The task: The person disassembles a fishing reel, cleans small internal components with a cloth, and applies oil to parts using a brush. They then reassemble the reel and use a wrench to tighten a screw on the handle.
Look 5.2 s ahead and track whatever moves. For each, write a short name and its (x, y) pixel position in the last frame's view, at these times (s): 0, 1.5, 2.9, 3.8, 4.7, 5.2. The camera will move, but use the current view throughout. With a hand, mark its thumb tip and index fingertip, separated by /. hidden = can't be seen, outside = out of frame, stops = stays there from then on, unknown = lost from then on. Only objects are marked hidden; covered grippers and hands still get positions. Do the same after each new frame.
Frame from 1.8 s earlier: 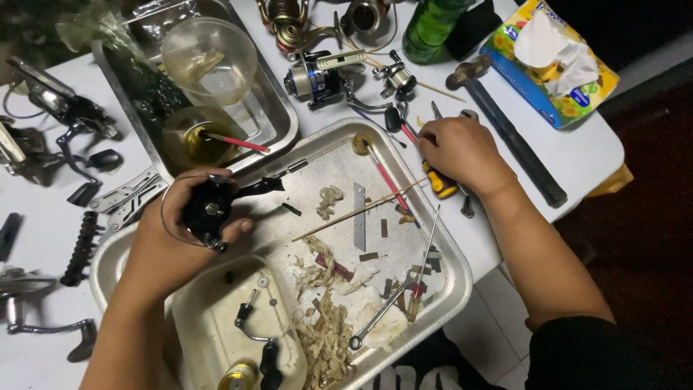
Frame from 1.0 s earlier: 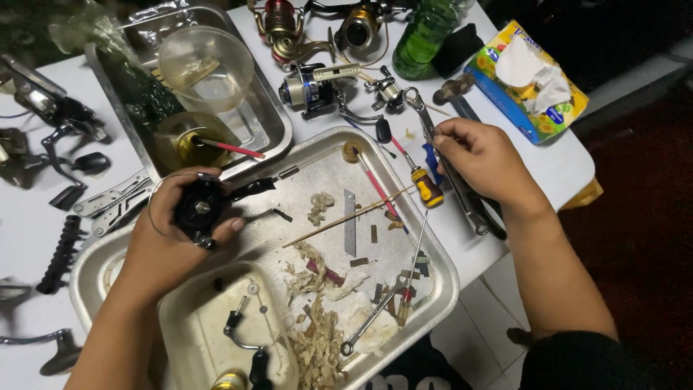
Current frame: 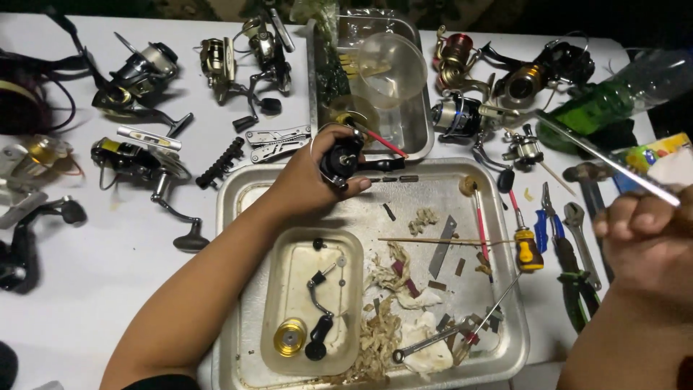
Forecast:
black spinning reel body: (343, 160) (359, 181) (360, 190) (353, 179) (357, 186) (360, 192)
long offset ring wrench: (633, 175) (420, 207) (476, 207) (447, 220) (470, 199) (425, 221)
left hand: (369, 185)/(358, 139) (384, 210)/(381, 161) (379, 225)/(389, 178) (377, 210)/(382, 163) (378, 217)/(387, 174) (378, 226)/(391, 176)
right hand: outside/(669, 221) (422, 225)/(406, 197) (473, 216)/(465, 213) (460, 233)/(442, 213) (476, 213)/(461, 178) (432, 232)/(407, 204)

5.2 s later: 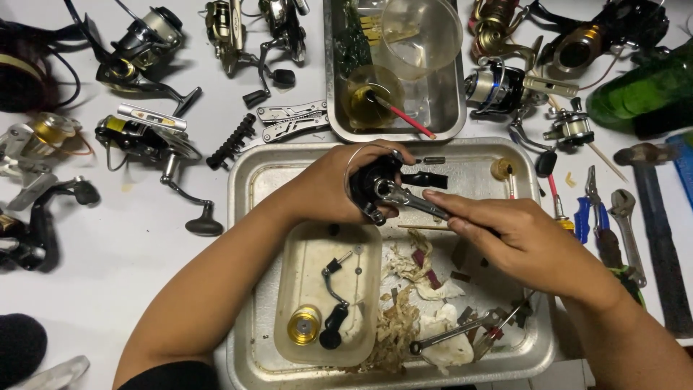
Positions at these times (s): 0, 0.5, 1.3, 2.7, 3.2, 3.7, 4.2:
long offset ring wrench: (449, 216) (445, 212) (446, 207) (499, 215) (470, 207) (454, 206) (447, 201)
left hand: (396, 219)/(413, 164) (394, 223)/(412, 169) (394, 223)/(411, 173) (389, 214)/(403, 149) (398, 222)/(408, 165) (388, 224)/(403, 179) (383, 225)/(400, 175)
right hand: (456, 229)/(429, 195) (466, 225)/(424, 201) (476, 216)/(426, 196) (505, 231)/(490, 204) (481, 218)/(466, 194) (476, 217)/(443, 195) (482, 213)/(437, 194)

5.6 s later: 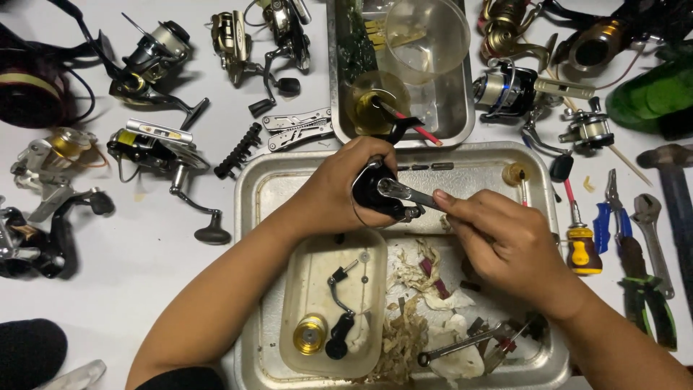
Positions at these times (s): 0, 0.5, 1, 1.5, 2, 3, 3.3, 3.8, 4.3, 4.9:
black spinning reel body: (379, 184) (383, 185) (372, 164) (386, 170) (388, 174) (384, 180) (384, 182) (384, 178) (382, 184) (375, 188)
long offset ring wrench: (449, 208) (463, 213) (468, 230) (459, 222) (451, 227) (449, 231) (451, 234) (449, 233) (449, 233) (442, 243)
left hand: (392, 216)/(394, 169) (402, 224)/(409, 156) (392, 195)/(378, 137) (382, 160)/(394, 140) (379, 170)/(395, 156) (367, 198)/(368, 204) (384, 233)/(368, 204) (382, 187)/(393, 182) (393, 244)/(366, 206) (401, 213)/(361, 187)
right hand: (452, 219)/(437, 197) (470, 221)/(460, 200) (476, 254)/(470, 215) (464, 246)/(451, 209) (451, 253)/(444, 214) (449, 255)/(440, 219) (443, 255)/(440, 223) (441, 256)/(437, 222) (450, 254)/(441, 223) (462, 266)/(434, 233)

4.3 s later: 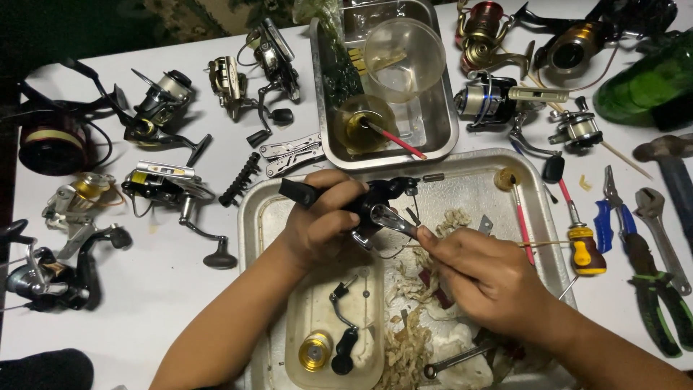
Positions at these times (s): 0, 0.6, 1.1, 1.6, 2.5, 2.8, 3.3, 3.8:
black spinning reel body: (363, 199) (356, 204) (354, 202) (359, 192) (369, 215) (364, 211) (350, 221) (350, 221)
long offset ring wrench: (433, 241) (425, 250) (427, 250) (543, 214) (503, 222) (500, 224) (489, 227) (489, 227)
left hand: (378, 255)/(347, 221) (385, 225)/(339, 204) (381, 217)/(348, 171) (386, 215)/(349, 162) (376, 246)/(384, 191) (376, 241)/(378, 192) (348, 269)/(350, 193) (247, 234)/(320, 182)
right hand: (437, 261)/(422, 231) (449, 272)/(414, 242) (431, 269)/(416, 237) (540, 239)/(540, 196) (499, 230)/(482, 221) (493, 229)/(482, 220) (491, 291)/(485, 283) (468, 312)/(468, 304)

